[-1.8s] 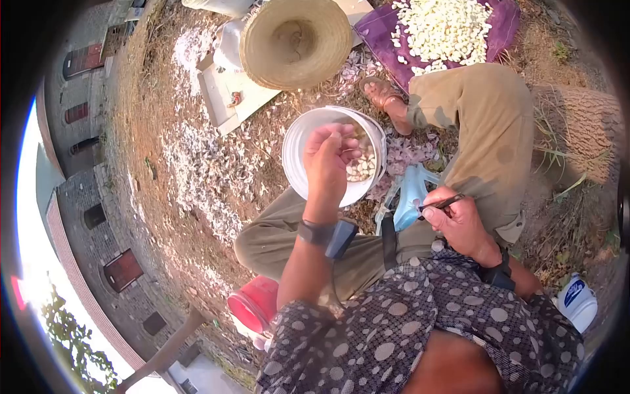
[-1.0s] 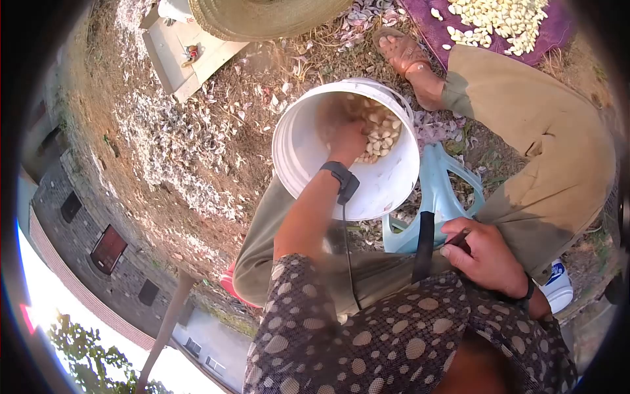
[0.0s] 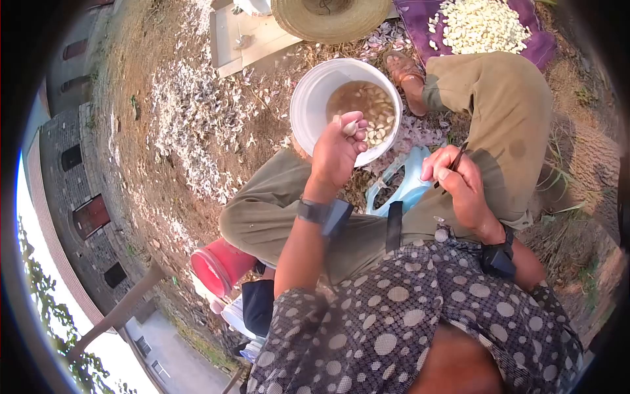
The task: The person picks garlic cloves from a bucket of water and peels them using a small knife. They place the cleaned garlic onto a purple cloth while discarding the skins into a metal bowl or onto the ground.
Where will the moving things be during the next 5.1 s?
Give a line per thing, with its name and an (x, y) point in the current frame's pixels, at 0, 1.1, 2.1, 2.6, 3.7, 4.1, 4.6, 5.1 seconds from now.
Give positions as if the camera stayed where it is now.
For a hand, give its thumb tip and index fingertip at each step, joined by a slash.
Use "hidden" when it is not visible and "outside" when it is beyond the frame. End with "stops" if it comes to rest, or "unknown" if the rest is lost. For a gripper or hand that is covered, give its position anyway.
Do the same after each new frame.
small black tweezer-like peeling knife: (454, 165) (429, 194) (414, 203) (425, 207) (547, 81) (438, 184) (408, 207) (400, 208)
garlic clove: (350, 128) (395, 212) (383, 205) (394, 210) hidden hidden hidden hidden
garlic clove: hidden hidden hidden hidden hidden (367, 197) (361, 204) (365, 212)
left hand: (343, 121)/(357, 113) (388, 221)/(389, 211) (377, 208)/(378, 208) (386, 220)/(387, 218) (375, 214)/(383, 205) (369, 203)/(371, 183) (367, 207)/(360, 198) (371, 216)/(362, 203)
right hand: (440, 170)/(435, 175) (406, 205)/(404, 204) (388, 211)/(388, 196) (397, 215)/(401, 204) (528, 78)/(526, 81) (433, 184)/(410, 176) (399, 209)/(387, 194) (389, 208)/(380, 192)

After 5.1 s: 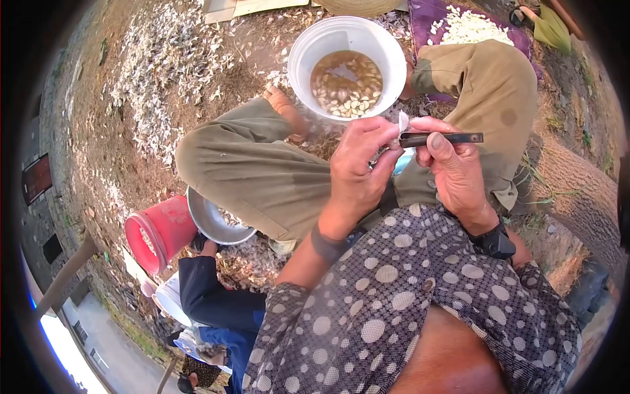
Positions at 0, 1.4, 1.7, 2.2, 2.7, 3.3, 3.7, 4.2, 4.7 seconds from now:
small black tweezer-like peeling knife: (441, 139) (443, 134) (447, 148) (444, 153) (446, 150) (498, 145) (516, 143) (482, 143) (487, 141)
garlic clove: (395, 143) (375, 141) (384, 147) (412, 158) (417, 143) (466, 76) hidden hidden hidden
garlic clove: hidden hidden hidden hidden hidden hidden hidden (461, 136) (395, 142)
left hand: (395, 152)/(399, 128) (375, 149)/(376, 129) (383, 152)/(384, 133) (408, 164)/(408, 148) (416, 143)/(421, 134) (465, 66)/(466, 67) (507, 106)/(503, 95) (464, 143)/(463, 131) (396, 148)/(394, 136)
right hand: (435, 134)/(417, 123) (436, 129)/(425, 132) (430, 149)/(422, 144) (421, 162)/(418, 160) (426, 155)/(424, 155) (487, 145)/(483, 144) (509, 141)/(503, 139) (461, 142)/(459, 145) (497, 135)/(462, 110)

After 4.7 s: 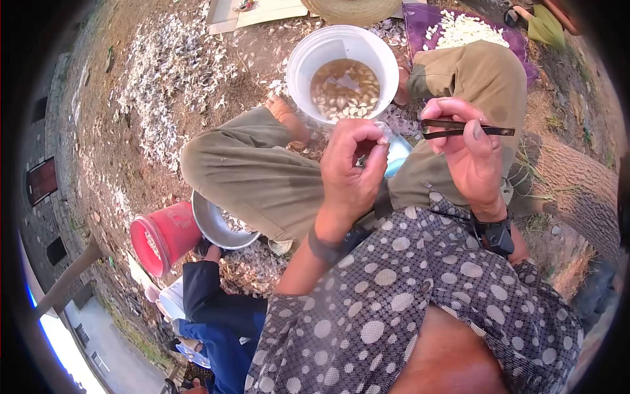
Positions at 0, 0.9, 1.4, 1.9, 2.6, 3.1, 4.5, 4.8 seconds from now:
small black tweezer-like peeling knife: (467, 129) (425, 131) (426, 125) (427, 144) (423, 141) (423, 134) (488, 117) (478, 127)
garlic clove: (381, 138) (386, 149) (366, 144) (375, 145) (380, 142) (384, 151) (504, 41) hidden
left hand: (383, 144)/(379, 133) (383, 151)/(382, 139) (365, 146)/(359, 134) (366, 143)/(368, 137) (375, 143)/(375, 135) (378, 149)/(382, 141) (505, 42)/(502, 35) (454, 30)/(453, 32)
right hand: (475, 121)/(440, 101) (427, 121)/(405, 130) (431, 112)/(412, 122) (413, 144)/(404, 134) (409, 143)/(401, 129) (424, 127)/(408, 130) (485, 107)/(474, 115) (474, 118)/(468, 127)

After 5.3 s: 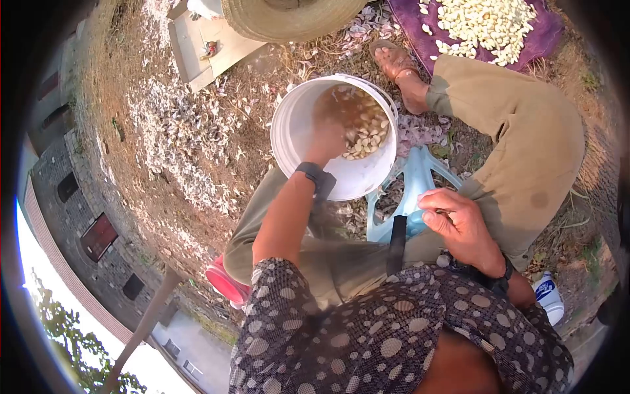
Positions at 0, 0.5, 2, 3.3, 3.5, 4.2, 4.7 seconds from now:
small black tweezer-like peeling knife: (442, 212) (439, 196) (389, 293) (374, 292) (377, 276) (386, 264) (399, 303)
garlic clove: hidden hidden (359, 292) (362, 291) (364, 275) (369, 271) (368, 292)
garlic clove: hidden hidden hidden hidden hidden (358, 280) (356, 296)
left hand: (341, 138)/(343, 134) (352, 140)/(351, 135) (370, 294)/(357, 290) (360, 294)/(364, 284) (362, 277)/(368, 269) (371, 277)/(367, 267) (371, 296)/(366, 288)
right hand: (428, 216)/(427, 205) (425, 200)/(422, 192) (366, 300)/(373, 282) (368, 297)/(373, 286) (370, 285)/(378, 272) (372, 272)/(375, 263) (392, 301)/(377, 287)

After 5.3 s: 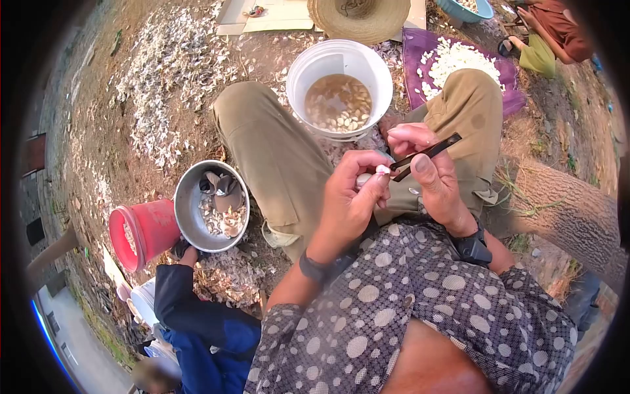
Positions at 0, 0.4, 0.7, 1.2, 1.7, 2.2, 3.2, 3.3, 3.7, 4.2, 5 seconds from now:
small black tweezer-like peeling knife: (426, 156) (438, 155) (433, 161) (429, 158) (430, 143) (424, 153) (421, 157) (422, 159) (418, 160) (424, 152) (448, 143)
garlic clove: (382, 169) (386, 167) (390, 171) (394, 180) (377, 171) (385, 170) (383, 177) (383, 178) (383, 165) (389, 165) hidden
garlic clove: (363, 180) (365, 174) (365, 174) (364, 175) (363, 176) (369, 176) (366, 181) (366, 181) (371, 170) (377, 165) (396, 156)
left hand: (385, 175)/(383, 163) (383, 170)/(387, 158) (385, 173)/(389, 161) (393, 188)/(399, 168) (376, 172)/(373, 157) (386, 175)/(380, 159) (382, 180)/(380, 166) (381, 179)/(381, 168) (381, 170)/(384, 160) (392, 172)/(390, 154) (387, 144)/(394, 147)
right hand: (422, 156)/(398, 136) (423, 160)/(414, 148) (414, 168)/(411, 160) (420, 161)/(413, 163) (435, 136)/(421, 142) (419, 152)/(408, 151) (416, 155)/(407, 158) (412, 159)/(407, 159) (403, 162)/(400, 158) (417, 150)/(408, 153) (449, 140)/(440, 144)

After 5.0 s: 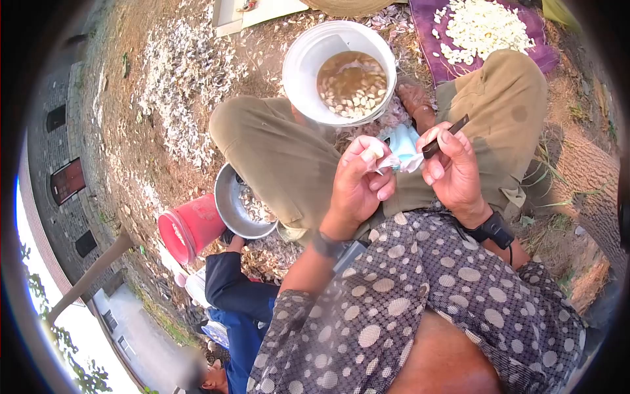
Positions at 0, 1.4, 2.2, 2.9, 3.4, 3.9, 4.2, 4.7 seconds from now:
small black tweezer-like peeling knife: (445, 137) (401, 141) (375, 156) (383, 156) (386, 153) (384, 160) (391, 158) (400, 181)
garlic clove: (379, 163) (340, 165) (337, 168) (366, 170) (371, 164) (343, 163) (349, 152) (340, 118)
left hand: (366, 151)/(378, 151) (349, 175)/(340, 146) (345, 176)/(332, 156) (366, 181)/(360, 165) (369, 180)/(367, 171) (334, 165)/(338, 152) (342, 158)/(344, 144) (328, 121)/(336, 113)
right hand: (446, 133)/(436, 140) (384, 146)/(383, 142) (366, 159)/(361, 164) (374, 165)/(369, 168) (375, 166)/(370, 161) (377, 176)/(374, 165) (386, 172)/(370, 156) (410, 192)/(390, 180)

